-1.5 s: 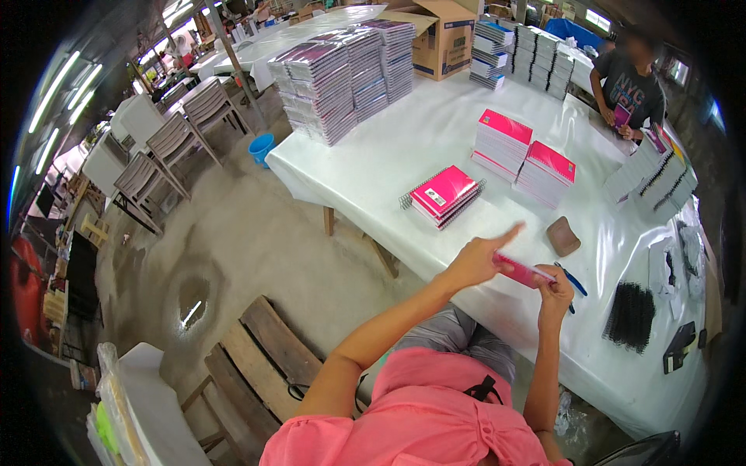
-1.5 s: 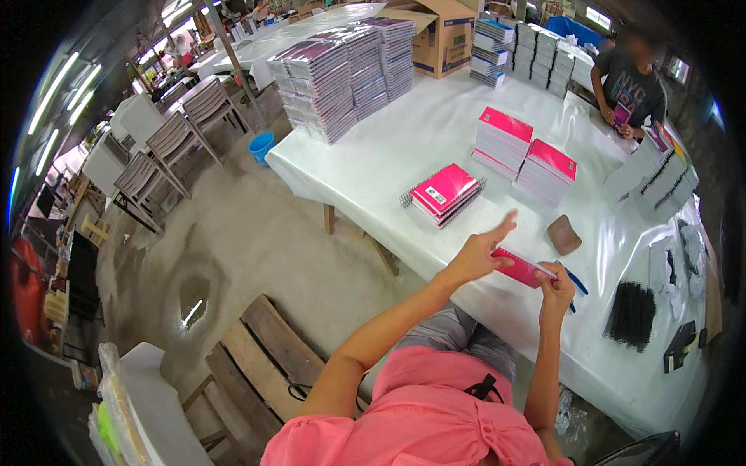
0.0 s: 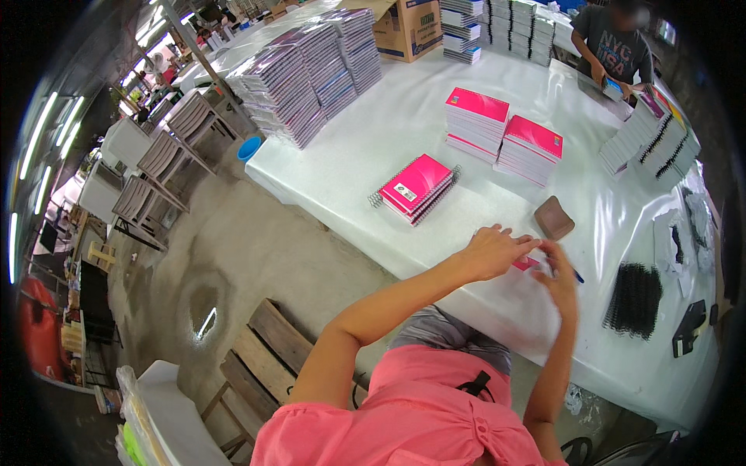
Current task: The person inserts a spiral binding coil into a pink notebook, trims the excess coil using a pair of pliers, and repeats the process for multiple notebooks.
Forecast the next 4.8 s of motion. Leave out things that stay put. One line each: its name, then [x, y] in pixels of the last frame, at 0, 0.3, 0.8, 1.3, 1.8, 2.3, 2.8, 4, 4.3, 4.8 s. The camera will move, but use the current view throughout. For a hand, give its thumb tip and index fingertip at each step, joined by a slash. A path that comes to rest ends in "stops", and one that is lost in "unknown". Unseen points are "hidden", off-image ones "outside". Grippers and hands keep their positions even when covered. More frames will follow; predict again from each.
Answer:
pink notebook: [519, 259] [517, 258] [513, 253] [513, 253] [516, 250] [518, 251] [515, 254] [505, 243] [498, 243] [499, 244]
black spiral coil: hidden hidden hidden [606, 298] [553, 260] [557, 263] [547, 278] [530, 258] [521, 250] [520, 250]
brown square pad: [554, 218] [554, 218] [554, 218] [554, 218] [554, 218] [554, 218] [556, 211] [531, 236] [534, 228] [520, 228]
left hand: [518, 261]/[538, 239] [513, 254]/[538, 238] [506, 248]/[535, 233] [504, 245]/[532, 228] [520, 253]/[533, 227] [521, 250]/[536, 227] [518, 267]/[540, 240] [500, 250]/[521, 197] [491, 240]/[489, 180] [495, 240]/[490, 184]
right hand: [542, 267]/[550, 243] [625, 272]/[638, 278] [637, 261]/[640, 267] [604, 272]/[611, 271] [537, 257]/[540, 247] [538, 259]/[541, 251] [550, 231]/[561, 222] [548, 240]/[528, 234] [546, 229]/[524, 230] [534, 224]/[518, 225]

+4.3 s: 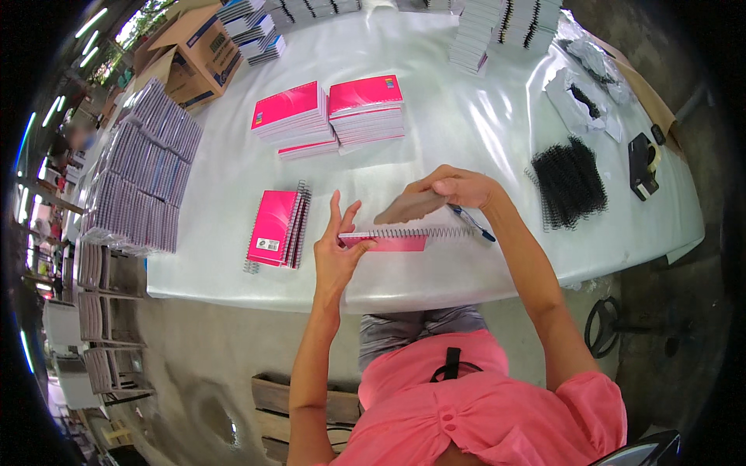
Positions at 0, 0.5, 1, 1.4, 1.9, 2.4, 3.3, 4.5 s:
pink notebook: [385, 242] [386, 242] [392, 240] [391, 242] [374, 239] [380, 237] [371, 209] [370, 204]
black spiral coil: [413, 232] [411, 233] [414, 241] [409, 239] [420, 227] [416, 222] [375, 204] [379, 206]
brown square pad: [409, 206] [394, 217] [389, 222] [392, 208] [424, 180] stops
blue-handled pliers: [469, 219] [469, 219] [469, 219] [469, 219] [469, 219] [469, 219] [462, 205] [402, 251]
left hand: [377, 243]/[336, 189] [381, 240]/[341, 191] [383, 242]/[346, 194] [380, 242]/[355, 197] [366, 231]/[368, 204] [366, 232]/[368, 206] [373, 224]/[363, 190] [372, 234]/[356, 199]
right hand: [420, 203]/[403, 210] [404, 207]/[393, 211] [402, 221]/[392, 218] [406, 215]/[400, 204] [380, 233]/[377, 221] [385, 232]/[366, 212] [448, 213]/[450, 180] [409, 261]/[404, 251]

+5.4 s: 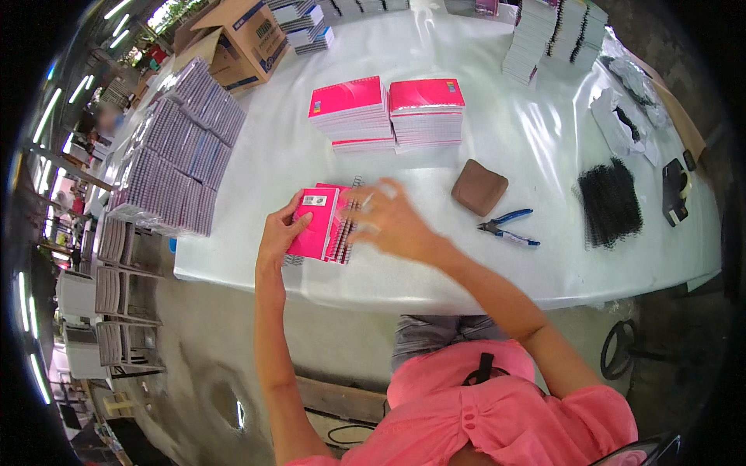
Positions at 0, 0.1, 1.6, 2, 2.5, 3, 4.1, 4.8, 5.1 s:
pink notebook: [425, 94] [425, 94] [442, 243] [443, 239] [447, 239] [447, 239] [439, 237] [425, 236] [429, 238]
black spiral coil: [288, 224] [294, 224] [304, 219] stops
black spiral coil: hidden hidden hidden [554, 209] [496, 224] [505, 223] [485, 229] [459, 227] [455, 233]
brown square pad: [479, 188] [479, 188] [479, 188] [479, 188] [479, 188] [479, 188] [473, 209] [456, 205] [441, 218]
left hand: [315, 218]/[307, 195] [319, 215]/[310, 191] [442, 241]/[461, 215] [451, 237]/[459, 207] [460, 233]/[463, 204] [466, 239]/[468, 206] [446, 245]/[442, 182] [423, 236]/[383, 181] [428, 236]/[385, 185]
right hand: [355, 236]/[342, 216] [377, 209]/[369, 190] [572, 197]/[579, 193] [539, 212]/[534, 203] [490, 231]/[482, 225] [488, 232]/[484, 228] [494, 210]/[474, 207] [479, 203]/[457, 203] [471, 213]/[452, 210]

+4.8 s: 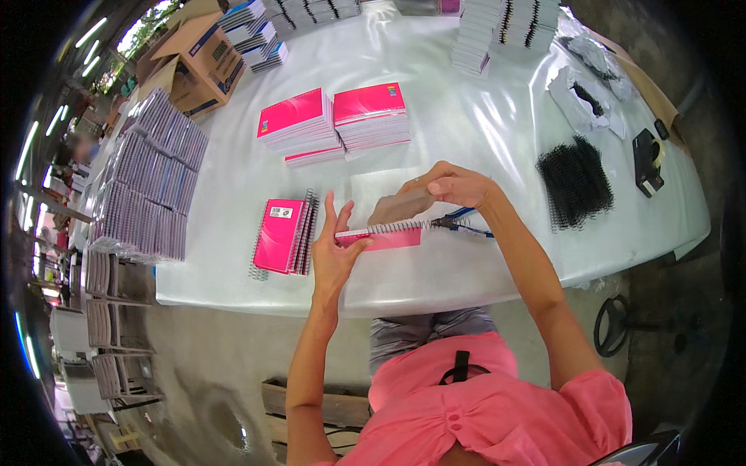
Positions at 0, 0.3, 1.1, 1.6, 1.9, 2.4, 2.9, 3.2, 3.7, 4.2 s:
pink notebook: [380, 239] [384, 240] [392, 237] [389, 230] [374, 206] [357, 204] [282, 231] stops
pink notebook: [368, 103] [368, 103] [368, 103] [368, 103] [368, 103] [368, 103] [368, 103] [365, 103] [372, 109] [403, 227]
black spiral coil: [410, 226] [407, 233] [397, 225] [390, 217] [384, 204] [377, 204] [302, 228] stops
brown square pad: [402, 205] [389, 220] [461, 161] stops
blue-handled pliers: [459, 221] [459, 221] [459, 221] [475, 212] [403, 254] [401, 264] [460, 213] [468, 216] stops
left hand: [375, 240]/[329, 191] [379, 240]/[332, 195] [371, 247]/[366, 208] [379, 236]/[369, 208] [371, 231]/[369, 199] [358, 233]/[360, 200] [308, 276]/[295, 230] [304, 270]/[292, 229] [343, 201]/[307, 174] [388, 224]/[395, 186]
right hand: [421, 200]/[403, 203] [414, 212]/[399, 211] [464, 181]/[462, 167] [466, 230]/[467, 205] [407, 270]/[404, 242] [404, 263]/[400, 268] [464, 210]/[464, 195] [397, 105]/[416, 99] [398, 125]/[406, 124] [527, 170]/[534, 165]

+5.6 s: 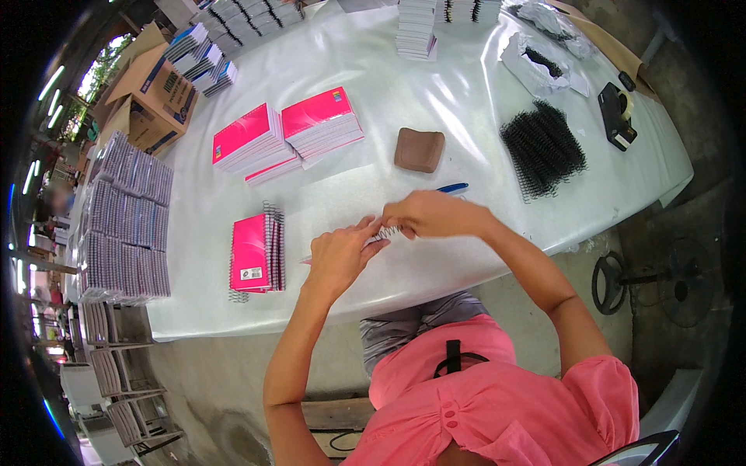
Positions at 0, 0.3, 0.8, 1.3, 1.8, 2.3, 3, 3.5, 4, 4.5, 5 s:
pink notebook: [368, 242] [360, 244] [357, 238] [350, 239] [342, 238] [352, 233] [352, 232] [364, 227] [350, 227] [305, 215] [239, 247]
black spiral coil: [390, 231] [411, 238] [403, 221] [385, 218] [373, 222] [366, 220] [357, 220] [363, 213] [355, 217] [323, 213] [228, 246]
brown square pad: [418, 150] [401, 156] [379, 207] [367, 213] [355, 209] [360, 205] [356, 194] [419, 148] stops
blue-handled pliers: [448, 190] [448, 190] [448, 190] [448, 190] [448, 190] [448, 190] [448, 190] [442, 197] [374, 259] [366, 260] [428, 189]
left hand: [385, 245]/[382, 218] [380, 248]/[365, 196] [367, 244]/[346, 189] [356, 242]/[334, 187] [341, 237]/[291, 195] [344, 238]/[299, 205] [339, 241]/[312, 208] [349, 241]/[344, 214] [343, 253]/[333, 212] [299, 250]/[296, 209] [213, 272]/[205, 222]
right hand: [400, 225]/[397, 215] [410, 167]/[405, 159] [395, 202]/[380, 203] [384, 206]/[370, 204] [373, 202]/[360, 204] [371, 199]/[364, 205] [374, 200]/[365, 190] [442, 216]/[437, 191] [385, 276]/[369, 250] [373, 272]/[364, 262] [276, 247]/[259, 204]

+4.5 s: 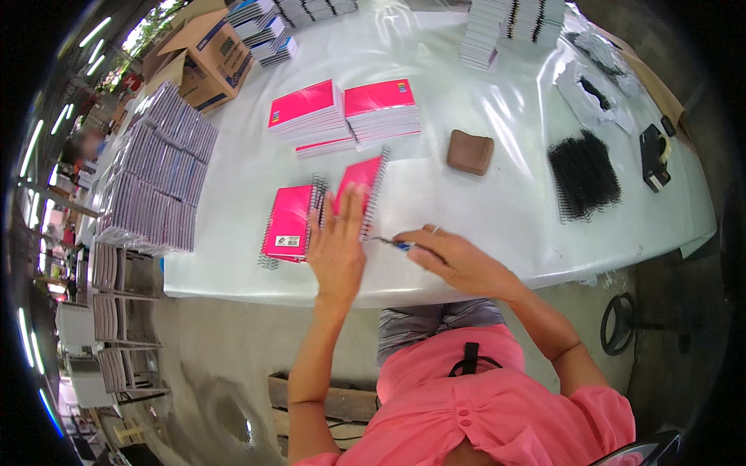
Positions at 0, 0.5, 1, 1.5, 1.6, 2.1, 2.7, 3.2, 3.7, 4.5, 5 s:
pink notebook: [359, 192] [289, 210] [280, 228] [285, 223] stops
pink notebook: [378, 97] [378, 97] [378, 97] [378, 97] [377, 99] [378, 122] [410, 225] [414, 225] [411, 225] [409, 224] [410, 234]
black spiral coil: [375, 195] [276, 208] [258, 234] [266, 227] stops
black spiral coil: hidden hidden hidden hidden hidden hidden hidden [516, 163] [461, 201] [448, 211] [458, 222]
blue-handled pliers: [407, 247] [471, 192] stops
left hand: [340, 228]/[347, 186] [251, 233]/[251, 184] [278, 215]/[274, 197] [267, 208]/[249, 187] [267, 201]/[245, 178] [359, 151]/[335, 142] [413, 229]/[417, 197] [421, 224]/[415, 197] [421, 224]/[418, 196] [418, 223]/[415, 193] [424, 238]/[427, 200]
right hand: [412, 260]/[403, 250] [321, 220]/[311, 175] [321, 249]/[322, 236] [380, 117]/[394, 114] [400, 90]/[420, 90] [408, 136]/[412, 141] [552, 161]/[554, 157] [515, 172]/[510, 161] [435, 215]/[429, 202] [434, 218]/[433, 207] [468, 168]/[468, 150]

